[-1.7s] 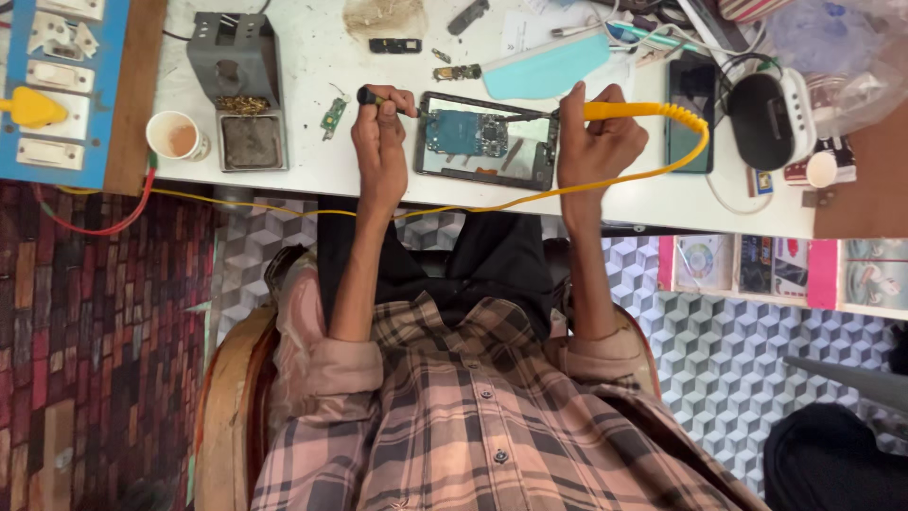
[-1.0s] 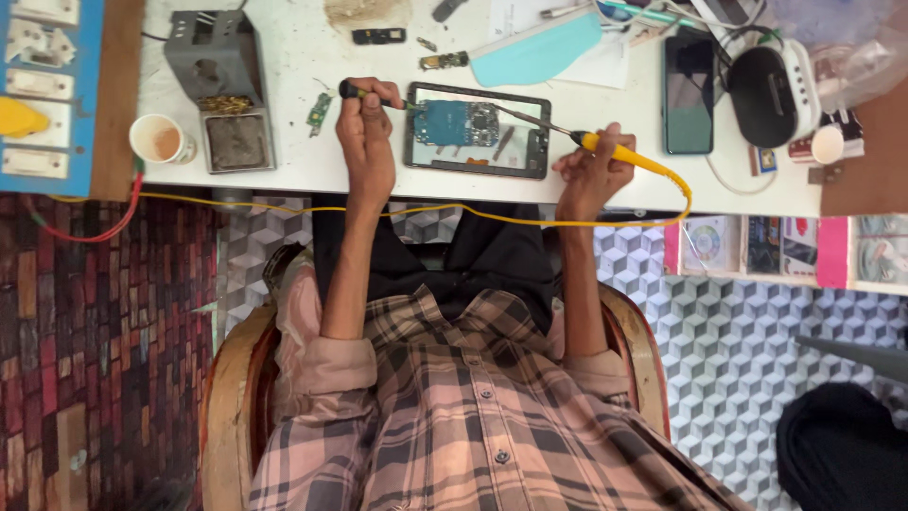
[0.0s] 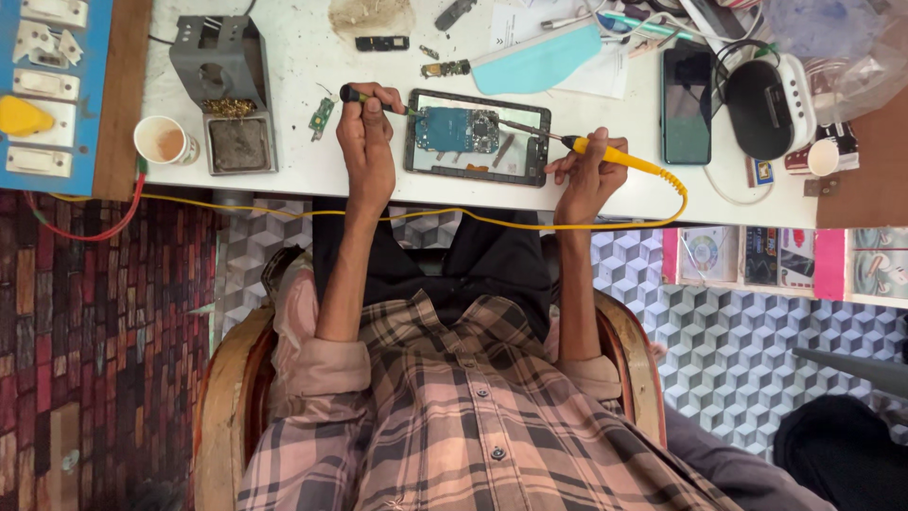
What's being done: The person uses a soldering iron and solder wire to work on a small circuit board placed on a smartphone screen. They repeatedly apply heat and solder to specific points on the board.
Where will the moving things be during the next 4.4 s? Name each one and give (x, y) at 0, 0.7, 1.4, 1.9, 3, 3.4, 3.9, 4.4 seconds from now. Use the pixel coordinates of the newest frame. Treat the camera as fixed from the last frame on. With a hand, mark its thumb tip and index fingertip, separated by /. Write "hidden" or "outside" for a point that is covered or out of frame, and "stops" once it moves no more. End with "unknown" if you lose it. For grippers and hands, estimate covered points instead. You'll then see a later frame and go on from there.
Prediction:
right hand: (606, 131)/(591, 146) (577, 107)/(583, 146) (572, 106)/(586, 150) (604, 130)/(599, 123) (605, 136)/(588, 151) (608, 139)/(589, 156) (608, 141)/(591, 155) (597, 133)/(586, 157)

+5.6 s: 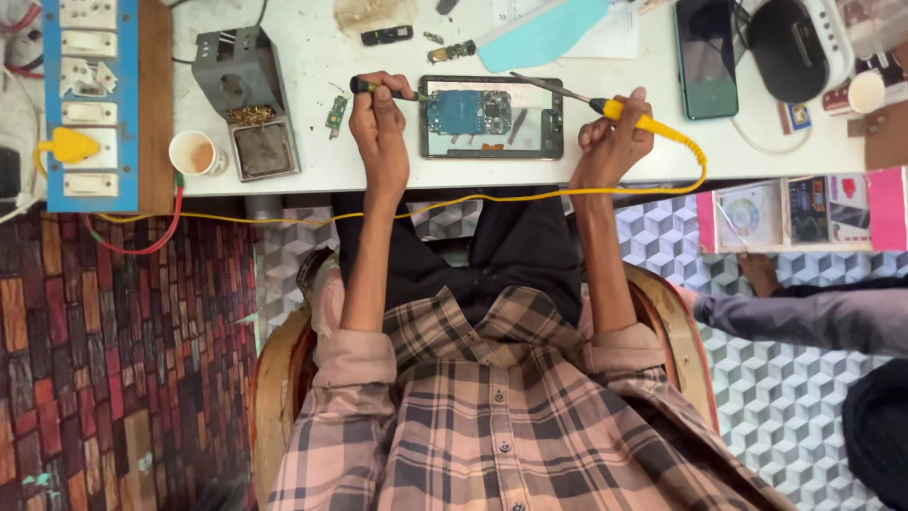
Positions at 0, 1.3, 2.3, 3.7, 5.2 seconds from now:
yellow soldering iron: (619, 111) (607, 135) (606, 135) (606, 134) (600, 130)
right hand: (645, 93)/(616, 106) (630, 116)/(606, 131) (630, 115)/(605, 129) (629, 119)/(604, 131) (595, 108)/(596, 141)

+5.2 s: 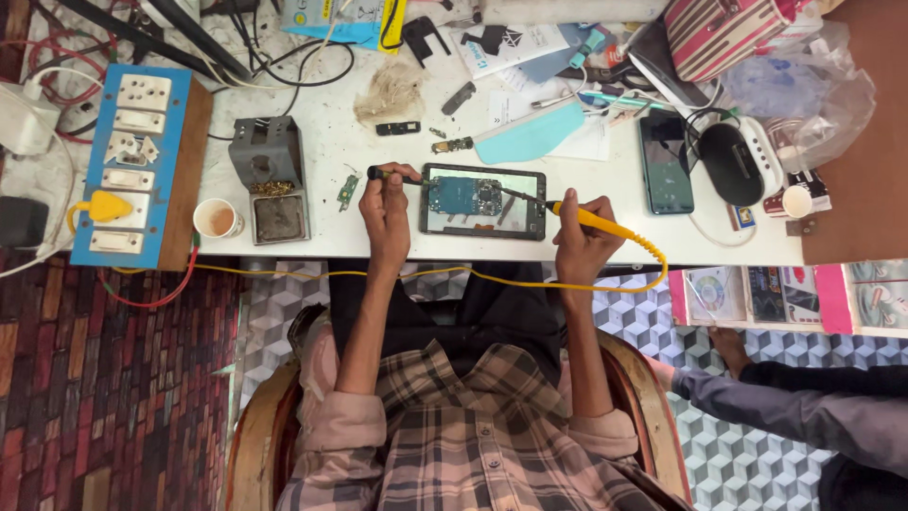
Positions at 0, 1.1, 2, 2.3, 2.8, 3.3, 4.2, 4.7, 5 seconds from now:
right hand: (570, 196)/(572, 223) (595, 210)/(583, 224) (585, 208)/(576, 225) (589, 208)/(579, 224) (588, 207)/(580, 226) (594, 204)/(581, 221) (590, 204)/(579, 221) (591, 203)/(580, 222) (598, 204)/(585, 221)

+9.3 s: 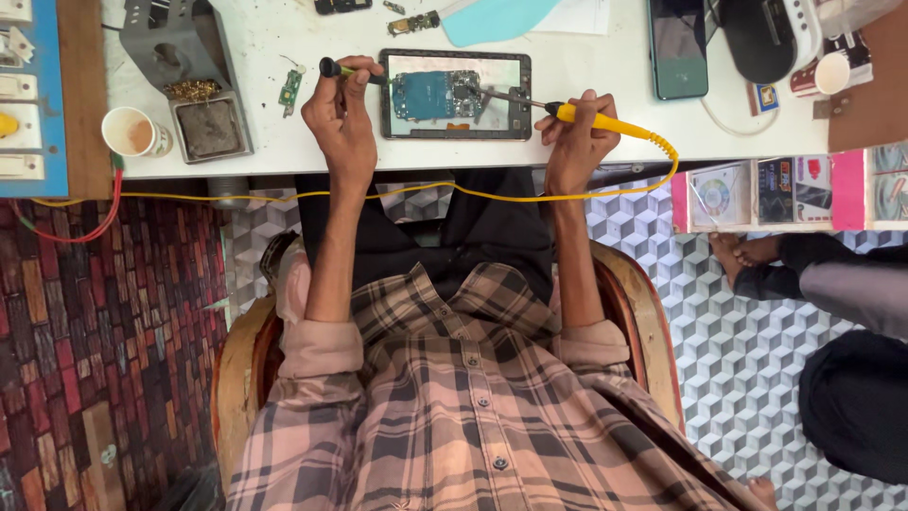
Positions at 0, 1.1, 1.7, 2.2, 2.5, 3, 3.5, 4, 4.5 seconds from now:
yellow soldering iron: (576, 115) (576, 121) (605, 98) (612, 92) (616, 99) (598, 118) (588, 117) (582, 115) (581, 116)
right hand: (591, 95)/(575, 112) (596, 99)/(583, 120) (623, 96)/(611, 86) (639, 81)/(615, 85) (644, 87)/(616, 89) (629, 96)/(604, 113) (614, 94)/(590, 110) stops

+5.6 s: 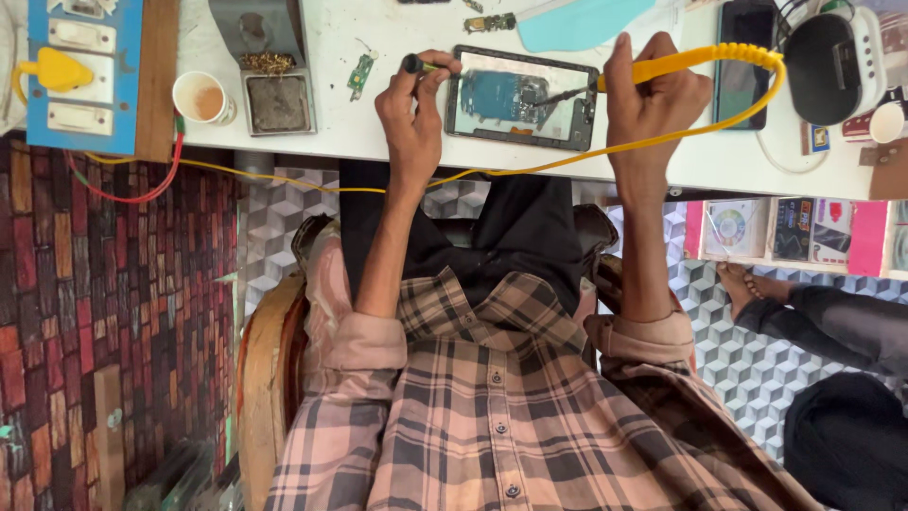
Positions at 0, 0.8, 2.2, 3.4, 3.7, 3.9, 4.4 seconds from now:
yellow soldering iron: (631, 74) (640, 90) (652, 130) (655, 83) (660, 98) (663, 117) (648, 134)
left hand: (436, 68)/(450, 61) (442, 58)/(455, 49) stops
right hand: (621, 42)/(626, 87) (605, 62)/(622, 89) (681, 115)/(653, 126) (634, 56)/(643, 92) (662, 84)/(653, 101) (700, 95)/(665, 110) (678, 116)/(650, 130)

